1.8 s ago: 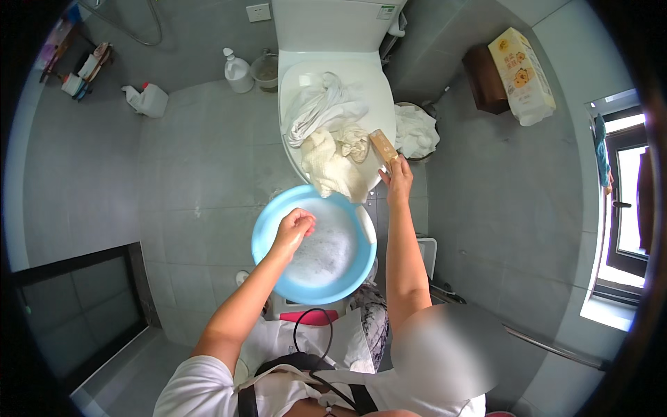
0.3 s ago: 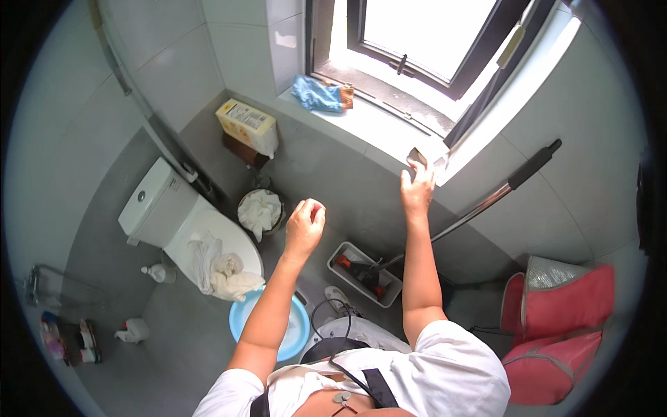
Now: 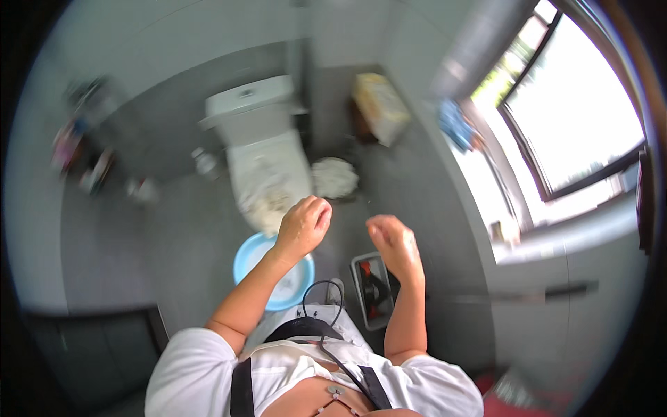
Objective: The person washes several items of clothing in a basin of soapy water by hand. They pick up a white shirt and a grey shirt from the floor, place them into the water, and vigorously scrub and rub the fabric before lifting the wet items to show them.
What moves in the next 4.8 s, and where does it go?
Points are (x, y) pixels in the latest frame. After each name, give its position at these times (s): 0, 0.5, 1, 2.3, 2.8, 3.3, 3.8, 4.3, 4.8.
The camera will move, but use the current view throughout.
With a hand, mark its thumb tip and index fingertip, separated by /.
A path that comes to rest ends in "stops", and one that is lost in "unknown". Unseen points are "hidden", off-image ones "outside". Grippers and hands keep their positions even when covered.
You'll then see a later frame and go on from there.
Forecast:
black-framed frosted glass door: (94, 352) (94, 352) (94, 352) (79, 375) (74, 370) hidden (93, 399) hidden hidden
left hand: (326, 213)/(326, 212) (137, 328)/(136, 329) (139, 393)/(140, 394) (79, 320)/(74, 322) (87, 334)/(79, 334) (96, 345)/(90, 346) (120, 377)/(111, 380) (125, 401)/(125, 409) (123, 382)/(127, 388)
right hand: (374, 230)/(376, 225) (194, 307)/(193, 302) (106, 349)/(104, 344) (72, 321)/(72, 321) (70, 314)/(71, 313) (74, 319)/(78, 318) (80, 344)/(85, 346) (80, 367)/(86, 372) (94, 390)/(98, 394)

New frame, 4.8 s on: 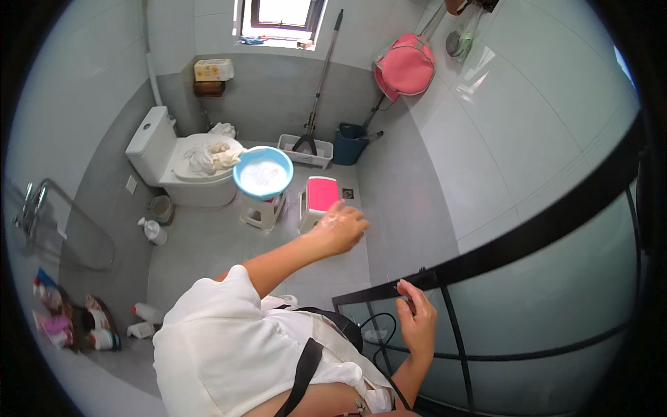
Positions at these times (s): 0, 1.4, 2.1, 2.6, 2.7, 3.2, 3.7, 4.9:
black-framed frosted glass door: (511, 318) (511, 318) (511, 318) (511, 318) (511, 318) (511, 318) (529, 306) (508, 380)
mustard yellow shirt: hidden outside outside outside outside outside (423, 272) (431, 182)
light grey shirt: hidden outside outside outside outside outside (412, 308) (430, 207)
left hand: (356, 234)/(363, 226) outside outside outside outside (381, 397)/(392, 383) (372, 280)/(367, 260) (419, 210)/(433, 201)
right hand: (403, 301)/(404, 284) outside (476, 416)/(490, 410) outside outside (428, 399)/(426, 395) (437, 271)/(433, 261) (443, 267)/(448, 279)

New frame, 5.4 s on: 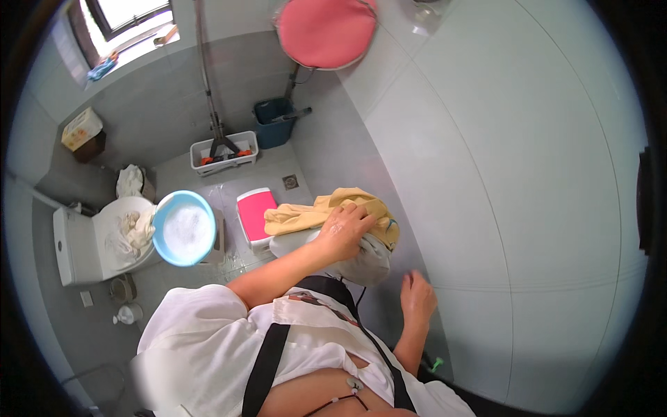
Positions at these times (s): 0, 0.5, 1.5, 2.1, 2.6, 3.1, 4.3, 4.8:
mustard yellow shirt: (342, 212) (338, 226) (262, 337) (216, 369) (226, 371) (262, 371) (133, 278) (125, 315)
light grey shirt: (362, 261) (358, 278) (287, 386) (246, 411) (259, 416) (294, 402) (157, 241) (154, 202)
left hand: (354, 240)/(371, 223) (348, 263)/(360, 244) (270, 372)/(274, 367) (226, 399)/(220, 395) (237, 402)/(221, 398) (297, 407)/(269, 393) (114, 313)/(100, 295) (113, 347)/(102, 340)
right hand: (407, 280)/(411, 281) (389, 276)/(394, 269) (314, 383)/(314, 376) (263, 415)/(257, 408) outside/(284, 413) (289, 408)/(289, 389) (190, 191)/(182, 188) (163, 166)/(151, 178)

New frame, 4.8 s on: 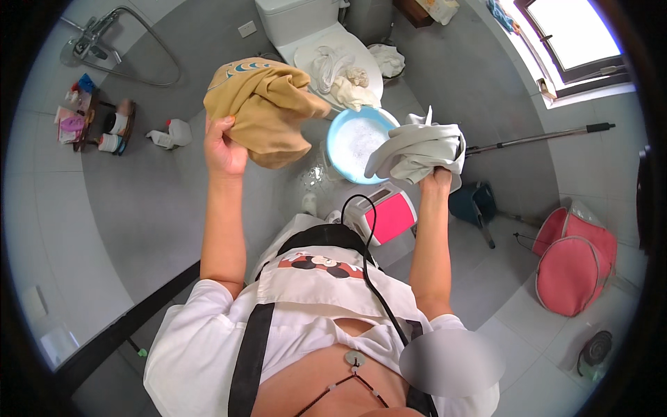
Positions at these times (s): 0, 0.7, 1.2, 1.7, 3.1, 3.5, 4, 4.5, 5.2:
mustard yellow shirt: (266, 109) (269, 116) (305, 92) (325, 91) (353, 75) stops
light grey shirt: (419, 151) (358, 141) (358, 141) (358, 141) (361, 150) (358, 153) stops
left hand: (228, 119)/(227, 94) (234, 116)/(233, 95) (277, 92)/(279, 67) (299, 89)/(302, 65) (350, 161)/(339, 145) (359, 171)/(352, 148) (354, 158)/(347, 139) (360, 170)/(347, 147) (356, 164)/(344, 154)
right hand: (450, 146)/(434, 130) (404, 151)/(408, 147) (404, 135)/(405, 126) (382, 133)/(393, 105) (380, 95)/(378, 81) (379, 167)/(364, 148) (368, 148)/(365, 146) (370, 159)/(361, 140) (368, 153)/(364, 146)

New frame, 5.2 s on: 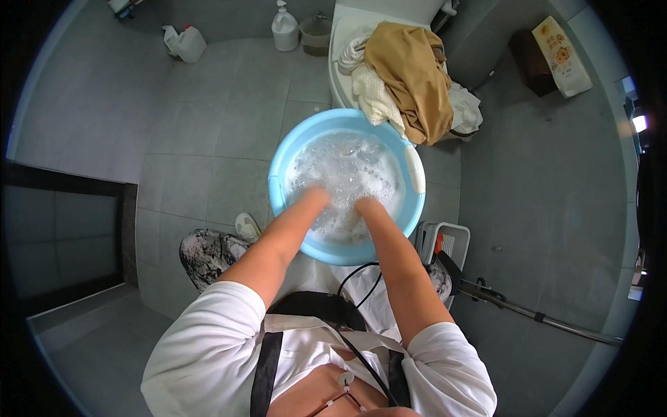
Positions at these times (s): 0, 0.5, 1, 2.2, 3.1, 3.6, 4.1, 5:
light grey shirt: (343, 188) (338, 183) (346, 187) (345, 182) (349, 191) (356, 185) (350, 170) (359, 177)
left hand: (330, 206)/(324, 183) (322, 155)/(323, 158) (344, 159)/(355, 157) (323, 191)/(325, 174) (331, 172)/(333, 161) (350, 166)/(353, 154) (339, 144)/(341, 140) (318, 180)/(320, 151)
right hand: (356, 205)/(360, 194) (349, 174)/(352, 167) (363, 174)/(358, 173) (356, 195)/(362, 174) (376, 191)/(380, 182) (384, 157)/(375, 149) (382, 161)/(378, 154) (398, 170)/(396, 160)

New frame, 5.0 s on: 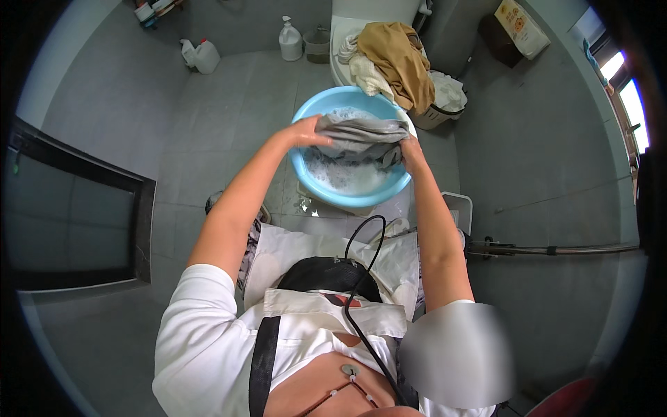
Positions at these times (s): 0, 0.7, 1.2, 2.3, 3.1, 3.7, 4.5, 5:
light grey shirt: (360, 139) (354, 119) (375, 55) (348, 157) (353, 167) (347, 161) (358, 152) (352, 150)
left hand: (326, 142)/(326, 122) (322, 106)/(322, 106) (331, 4)/(347, 2) (338, 167)/(337, 133) (331, 180)/(331, 176) (328, 131)/(337, 146) (329, 132)/(335, 138) (327, 137)/(325, 142)
right hand: (392, 135)/(390, 130) (388, 115)/(389, 106) (429, 13)/(423, 1) (357, 152)/(367, 136) (355, 162)/(359, 159) (350, 141)/(356, 136) (386, 125)/(385, 133) (383, 110)/(388, 102)

